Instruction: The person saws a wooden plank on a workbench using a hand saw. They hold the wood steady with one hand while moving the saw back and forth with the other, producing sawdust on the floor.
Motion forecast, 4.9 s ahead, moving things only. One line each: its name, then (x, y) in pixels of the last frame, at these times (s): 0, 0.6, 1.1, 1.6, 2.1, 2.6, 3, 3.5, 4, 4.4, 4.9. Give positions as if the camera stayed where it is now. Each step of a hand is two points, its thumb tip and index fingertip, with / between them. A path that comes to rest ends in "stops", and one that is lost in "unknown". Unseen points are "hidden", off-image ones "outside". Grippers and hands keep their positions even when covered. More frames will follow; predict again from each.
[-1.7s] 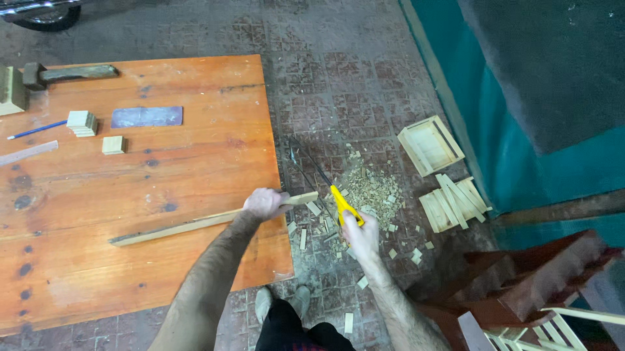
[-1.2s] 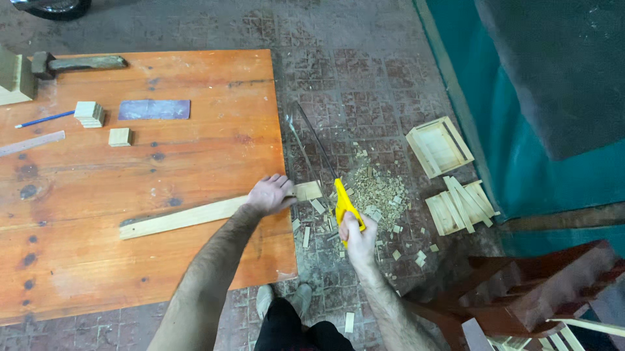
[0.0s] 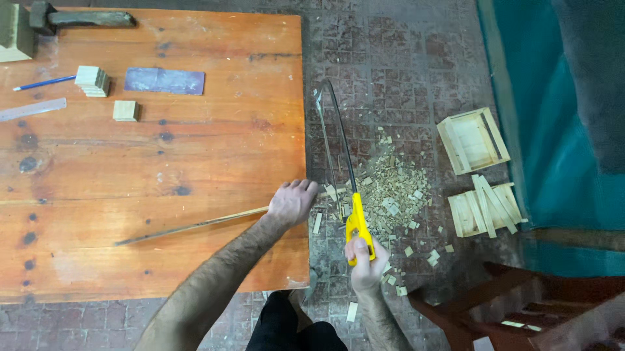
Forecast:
yellow-handled hacksaw: (352, 178) (338, 178) (342, 179) (340, 187) (330, 195) (328, 198) (333, 209) (338, 207) (337, 214) (339, 217) (336, 229)
left hand: (314, 197)/(312, 192) (316, 205)/(313, 200) (315, 206)/(311, 200) (317, 229)/(308, 205) stops
right hand: (359, 241)/(353, 256) (342, 234)/(333, 254) (348, 239)/(339, 259) (346, 256)/(340, 267) (332, 264)/(326, 264) (328, 273)/(325, 279) (330, 284)/(327, 290) (333, 284)/(329, 291) (332, 292)/(327, 298) (330, 291)/(327, 298) (324, 311)/(322, 314)

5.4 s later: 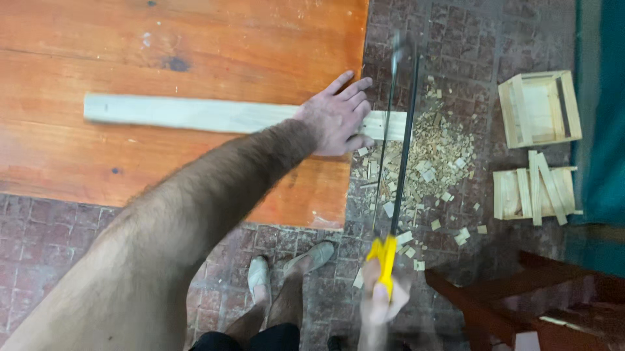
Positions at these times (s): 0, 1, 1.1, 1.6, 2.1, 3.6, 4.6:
long pale wooden plank: (246, 117) (247, 110) (250, 110) (251, 109) (252, 108) (258, 106) (262, 102)
yellow-handled hacksaw: (402, 180) (399, 181) (418, 152) (412, 162) (404, 159) (422, 144) (434, 121)
right hand: (380, 287)/(368, 287) (365, 281)/(354, 277) (379, 256)/(366, 258) (378, 266)/(365, 269) (373, 262)/(361, 261) (381, 246)/(365, 244) (394, 217)/(374, 222)

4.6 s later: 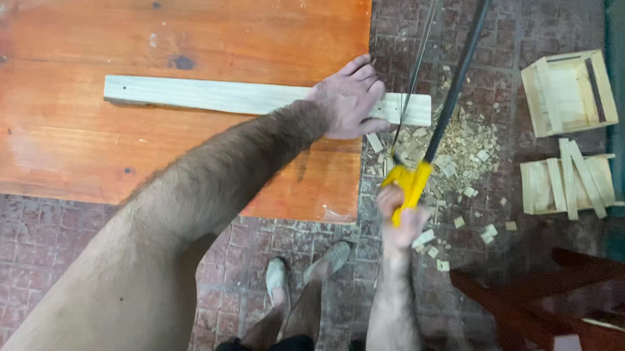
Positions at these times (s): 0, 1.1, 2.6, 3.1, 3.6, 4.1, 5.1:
long pale wooden plank: (268, 98) (264, 95) (256, 110) (252, 113) (255, 122) (247, 103) (254, 106)
yellow-handled hacksaw: (448, 107) (437, 128) (436, 128) (425, 170) (416, 160) (426, 132) (424, 182)
left hand: (391, 128)/(371, 98) (388, 127)/(370, 95) (384, 146)/(370, 110) (384, 146)/(371, 108) (393, 138)/(376, 108) (382, 149)/(378, 109) (378, 146)/(370, 120)
right hand: (409, 211)/(388, 218) (395, 228)/(369, 237) (435, 226)/(402, 253) (426, 262)/(392, 294) (423, 250)/(399, 282) (422, 231)/(400, 246) (413, 290)/(386, 305)

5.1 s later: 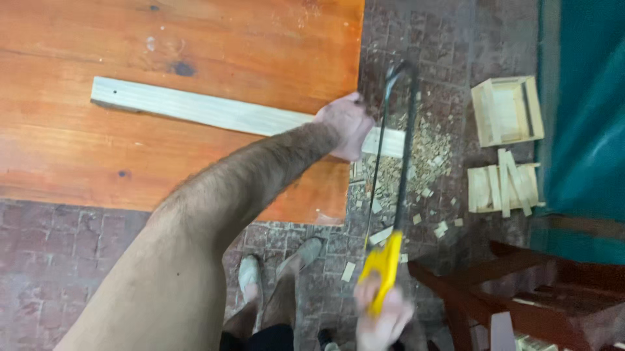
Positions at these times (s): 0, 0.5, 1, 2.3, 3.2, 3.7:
yellow-handled hacksaw: (402, 193) (416, 152) (419, 115) (409, 181) (415, 108) (399, 180)
right hand: (395, 283)/(371, 297) (413, 243)/(386, 257) (409, 209)/(378, 225) (404, 260)/(380, 279) (413, 193)/(388, 209) (400, 251)/(384, 257)

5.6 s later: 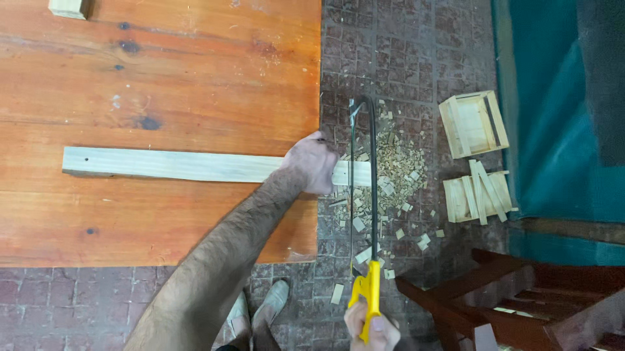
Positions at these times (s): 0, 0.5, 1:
yellow-handled hacksaw: (374, 222) (370, 218) (365, 213)

